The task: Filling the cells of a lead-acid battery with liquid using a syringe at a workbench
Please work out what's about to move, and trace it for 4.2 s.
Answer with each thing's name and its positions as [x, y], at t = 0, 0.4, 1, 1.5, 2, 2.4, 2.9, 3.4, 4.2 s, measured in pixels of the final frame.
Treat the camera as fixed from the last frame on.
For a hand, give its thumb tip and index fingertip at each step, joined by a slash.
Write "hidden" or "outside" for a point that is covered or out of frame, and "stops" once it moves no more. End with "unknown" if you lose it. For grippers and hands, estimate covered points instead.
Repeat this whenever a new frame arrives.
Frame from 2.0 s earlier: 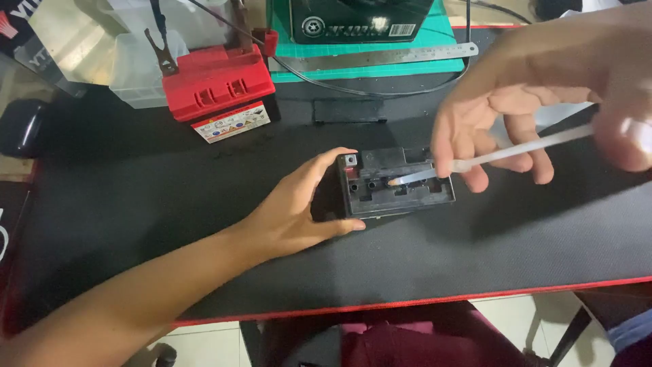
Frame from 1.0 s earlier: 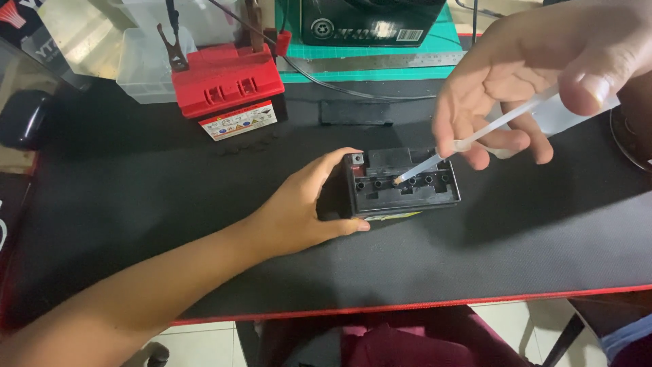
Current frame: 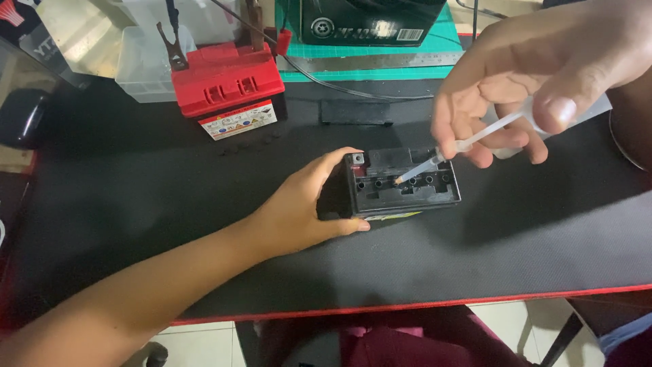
clear plastic syringe: [454, 149] [453, 154] [441, 158] [441, 156] [440, 158] [439, 158] [439, 158] [437, 157] [432, 157]
right hand: [550, 123]/[457, 163] [546, 138]/[456, 168] [515, 149]/[440, 171] [499, 153]/[441, 172] [496, 159]/[442, 171] [494, 160]/[442, 169] [489, 162]/[445, 170] [483, 161]/[440, 166] [466, 157]/[474, 152]

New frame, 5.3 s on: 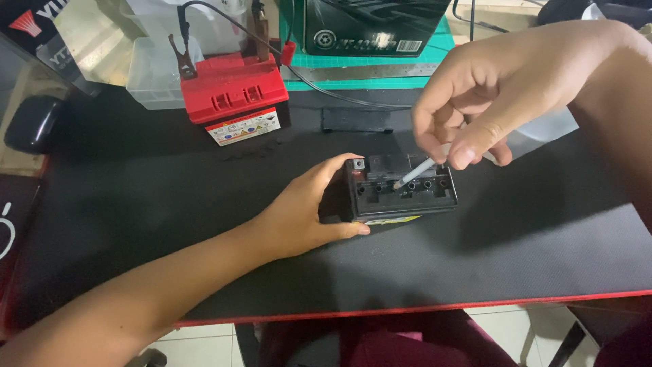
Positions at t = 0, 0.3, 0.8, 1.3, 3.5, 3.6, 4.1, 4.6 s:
clear plastic syringe: [426, 164] [424, 165] [412, 171] [412, 172] [636, 69] [645, 74] [627, 56] [620, 63]
left hand: [365, 233]/[364, 159] [364, 232]/[363, 158] [364, 232]/[363, 159] [364, 232]/[362, 157] outside outside [645, 66]/[622, 66] [631, 76]/[606, 66]
right hand: [451, 170]/[459, 171] [448, 170]/[456, 170] [433, 173]/[438, 174] [432, 180]/[435, 181] outside outside [626, 55]/[629, 62] [630, 60]/[621, 46]

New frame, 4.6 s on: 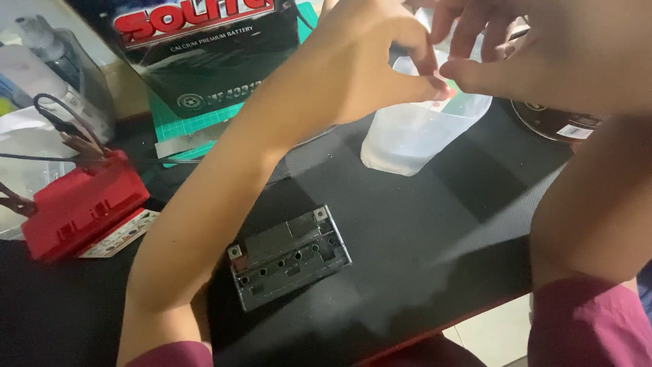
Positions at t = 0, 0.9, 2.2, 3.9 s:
left hand: [448, 95]/[425, 87] [448, 95]/[420, 98] [449, 100]/[417, 107] [442, 99]/[422, 107]
right hand: [455, 67]/[443, 53] [456, 35]/[466, 39] unknown

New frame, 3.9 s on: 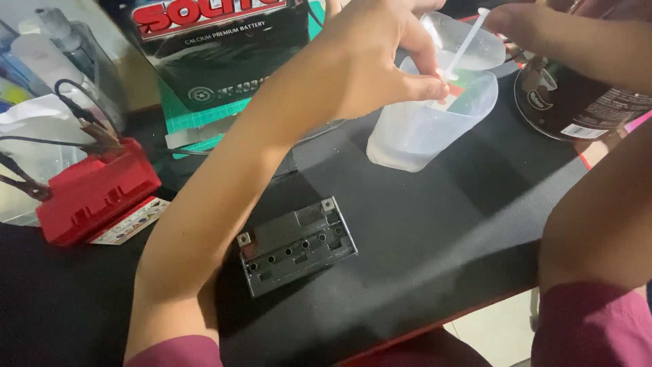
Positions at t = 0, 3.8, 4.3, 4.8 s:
clear plastic syringe: [450, 69] [446, 58] [448, 55] [445, 60]
left hand: [455, 92]/[435, 100] [446, 82]/[425, 83] stops

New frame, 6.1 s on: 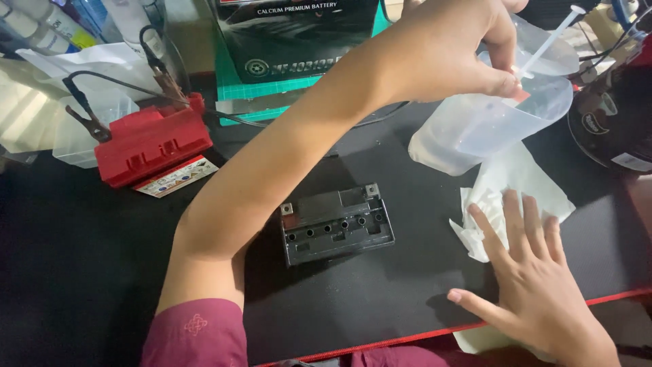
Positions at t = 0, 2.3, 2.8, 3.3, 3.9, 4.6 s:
crumpled white tissue: [507, 202] [542, 207] [542, 207] [542, 207] [531, 208] [556, 208]

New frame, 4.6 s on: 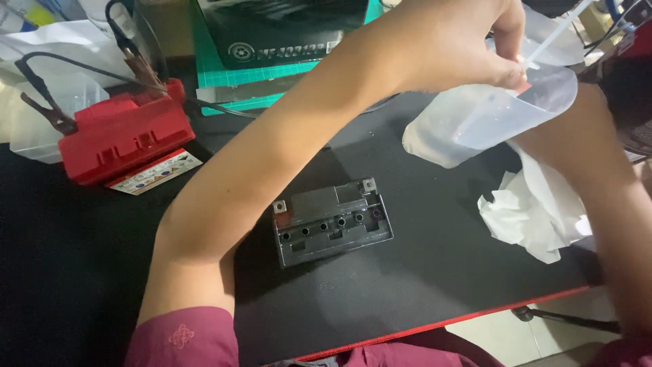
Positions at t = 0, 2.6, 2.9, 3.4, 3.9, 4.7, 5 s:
clear plastic syringe: [530, 60] [527, 42] [525, 42] [580, 33] [587, 34] [519, 137] [485, 188]
left hand: [520, 87]/[498, 84] [492, 63]/[498, 46] [490, 64]/[491, 43] [554, 55]/[545, 51] [547, 66]/[546, 59] [304, 133]/[346, 133] [293, 287]/[305, 171]

